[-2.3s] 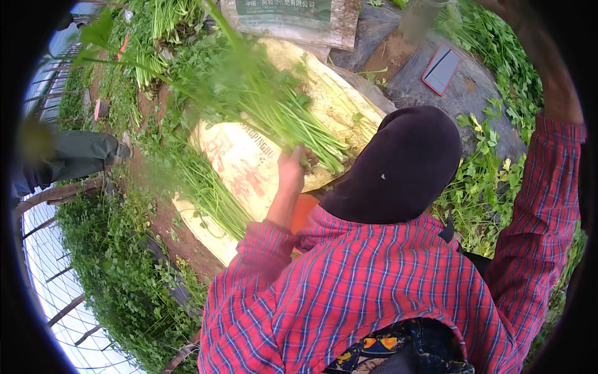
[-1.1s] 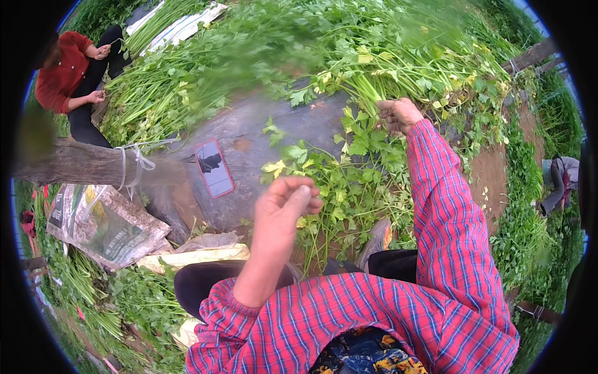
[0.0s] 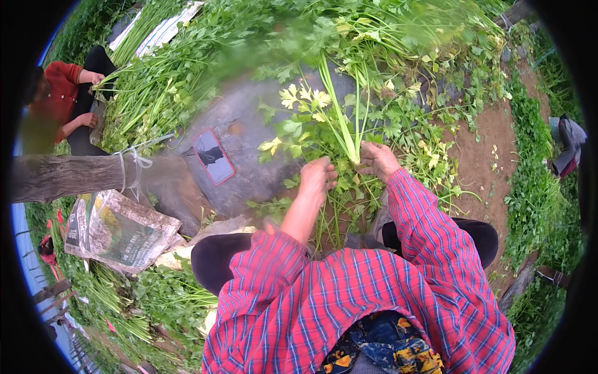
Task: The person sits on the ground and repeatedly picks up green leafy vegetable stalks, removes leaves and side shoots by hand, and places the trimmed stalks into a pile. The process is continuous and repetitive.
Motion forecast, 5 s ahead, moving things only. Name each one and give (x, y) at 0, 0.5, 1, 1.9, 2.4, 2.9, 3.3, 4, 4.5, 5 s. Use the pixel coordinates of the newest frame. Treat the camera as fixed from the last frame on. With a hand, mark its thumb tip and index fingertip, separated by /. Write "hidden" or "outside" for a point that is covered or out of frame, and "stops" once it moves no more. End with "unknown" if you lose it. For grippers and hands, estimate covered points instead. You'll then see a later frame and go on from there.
leafy celery plant: (333, 95) (335, 91) (337, 88) (323, 77) (264, 193) (133, 312) (212, 292) hidden hidden hidden
leafy celery plant: hidden hidden hidden hidden hidden hidden hidden (338, 48) (327, 114) (325, 118)
left hand: (328, 160)/(326, 159) (343, 141)/(352, 141) (349, 152)/(350, 154) (335, 130)/(336, 130) (254, 325)/(251, 300) (210, 337)/(206, 332) (257, 283)/(264, 276) (151, 255)/(149, 241) (347, 165)/(355, 175) (348, 180)/(351, 181)
right hand: (357, 148)/(357, 148) (363, 142)/(359, 145) (364, 139)/(362, 141) (388, 172)/(394, 175) (295, 119)/(267, 137) (90, 345)/(70, 323) (287, 115)/(293, 110) (356, 78)/(357, 85) (365, 176)/(365, 179) (358, 189)/(359, 185)

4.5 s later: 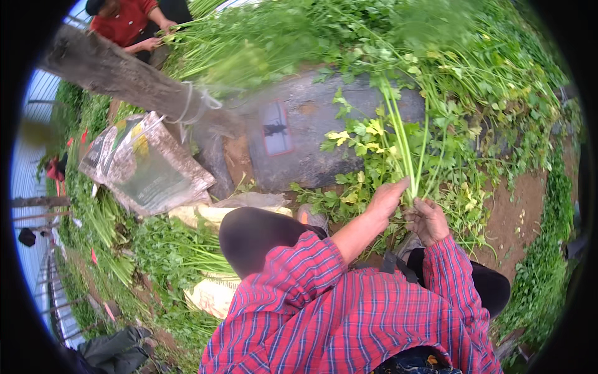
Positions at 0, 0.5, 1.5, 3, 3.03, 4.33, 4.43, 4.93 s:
leafy celery plant: (400, 126) (395, 129) (404, 131) (135, 248) (143, 250) hidden hidden hidden
thick celery plant with roots: hidden hidden hidden hidden hidden (422, 93) (421, 114) (404, 138)
left hand: (404, 179)/(406, 192) (397, 195)/(398, 197) (393, 199)/(397, 198) (193, 301)/(190, 298) (199, 296)/(197, 293) (395, 167)/(392, 169) (402, 172)/(399, 179) (402, 193)/(400, 189)
right hand: (416, 195)/(414, 198) (404, 205)/(406, 202) (395, 196)/(396, 190) outside outside/(178, 11) (441, 136)/(439, 141) (436, 170)/(432, 174) (406, 197)/(402, 197)

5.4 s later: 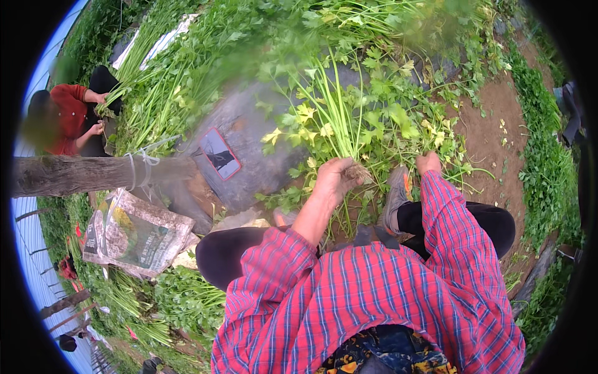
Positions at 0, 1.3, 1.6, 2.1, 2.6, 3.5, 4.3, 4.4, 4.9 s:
thick celery plant with roots: (335, 110) (340, 106) (338, 104) (339, 96) (336, 87) (328, 85) (204, 194) (153, 245) (207, 307)
thin celery side stalk: hidden (386, 118) (493, 95) hidden hidden hidden hidden hidden hidden
left hand: (351, 160)/(353, 161) (360, 156)/(361, 157) (361, 153)/(362, 155) (354, 163)/(358, 163) (336, 165)/(318, 170) (356, 133)/(349, 134) (186, 326)/(165, 310) (171, 363)/(156, 358) (259, 286)/(263, 281)
right hand: (417, 157)/(426, 154) (375, 169)/(375, 157) (483, 139)/(484, 135) (360, 151)/(361, 149) (374, 133)/(368, 128) (444, 137)/(437, 151) (282, 51)/(252, 65) (233, 29)/(211, 43) (168, 134)/(173, 125)

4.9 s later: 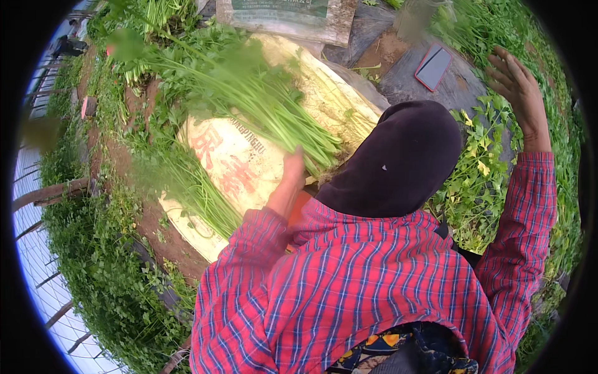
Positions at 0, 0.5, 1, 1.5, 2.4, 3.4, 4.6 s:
thick celery plant with roots: (234, 93) (262, 101) hidden hidden hidden hidden hidden
slender celery plant: hidden hidden (537, 185) (540, 181) (512, 174) (502, 170) (510, 167)
left hand: (298, 144)/(302, 146) (295, 128)/(285, 134) (259, 103)/(248, 110) (499, 89)/(501, 75) (481, 201)/(473, 208) (463, 198)/(462, 197) (436, 198)/(432, 192)
right hand: (514, 59)/(500, 49) (493, 176)/(487, 174) (532, 225)/(533, 222) (544, 215)/(542, 221) (480, 210)/(476, 210) (467, 201)/(460, 202) (470, 206)/(471, 207)

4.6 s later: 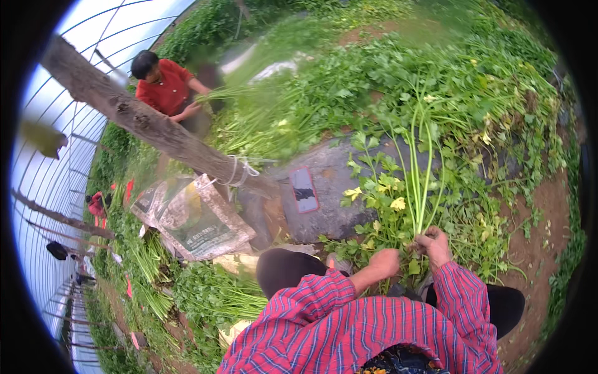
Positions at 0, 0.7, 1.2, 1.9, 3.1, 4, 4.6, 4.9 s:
slender celery plant: (418, 164) (396, 142) (337, 173) (205, 224) hidden hidden hidden hidden
thin celery side stalk: (439, 182) (460, 206) hidden hidden hidden hidden hidden hidden
left hand: (397, 259)/(393, 256) (401, 211)/(397, 208) (275, 263)/(265, 247) (155, 351)/(133, 338) (255, 300)/(252, 299) (189, 303)/(192, 299) (261, 214)/(256, 198) (367, 200)/(366, 194)
right hand: (419, 236)/(422, 235) (422, 233)/(423, 233) (415, 158)/(404, 164) (410, 76)/(405, 74) (469, 174)/(457, 169) (387, 170)/(380, 171) (482, 149)/(481, 146) (512, 117)/(512, 112)

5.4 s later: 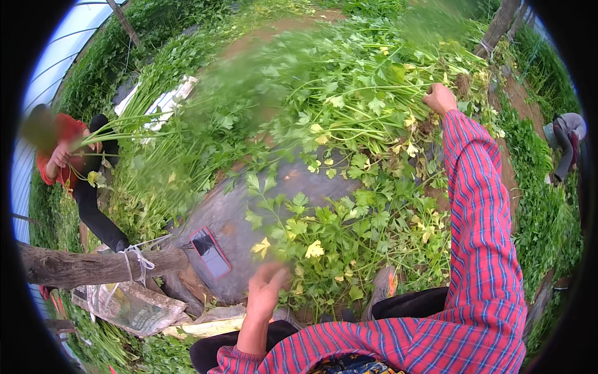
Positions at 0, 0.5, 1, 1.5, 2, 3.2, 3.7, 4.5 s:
leafy celery plant: (383, 89) (346, 166) (328, 203) (326, 204) (315, 191) (233, 314) (214, 369) hidden
left hand: (282, 272)/(283, 265) (325, 270)/(328, 261) (340, 271)/(347, 271) (329, 273)/(337, 274) (323, 270)/(324, 272) outside (260, 359)/(267, 355) (245, 349)/(228, 356)
right hand: (426, 95)/(430, 94) (379, 220)/(386, 223) (351, 277)/(351, 278) (345, 268)/(339, 268) (337, 282)/(333, 274) (283, 174)/(262, 170) (184, 255)/(186, 234) (405, 181)/(402, 175)

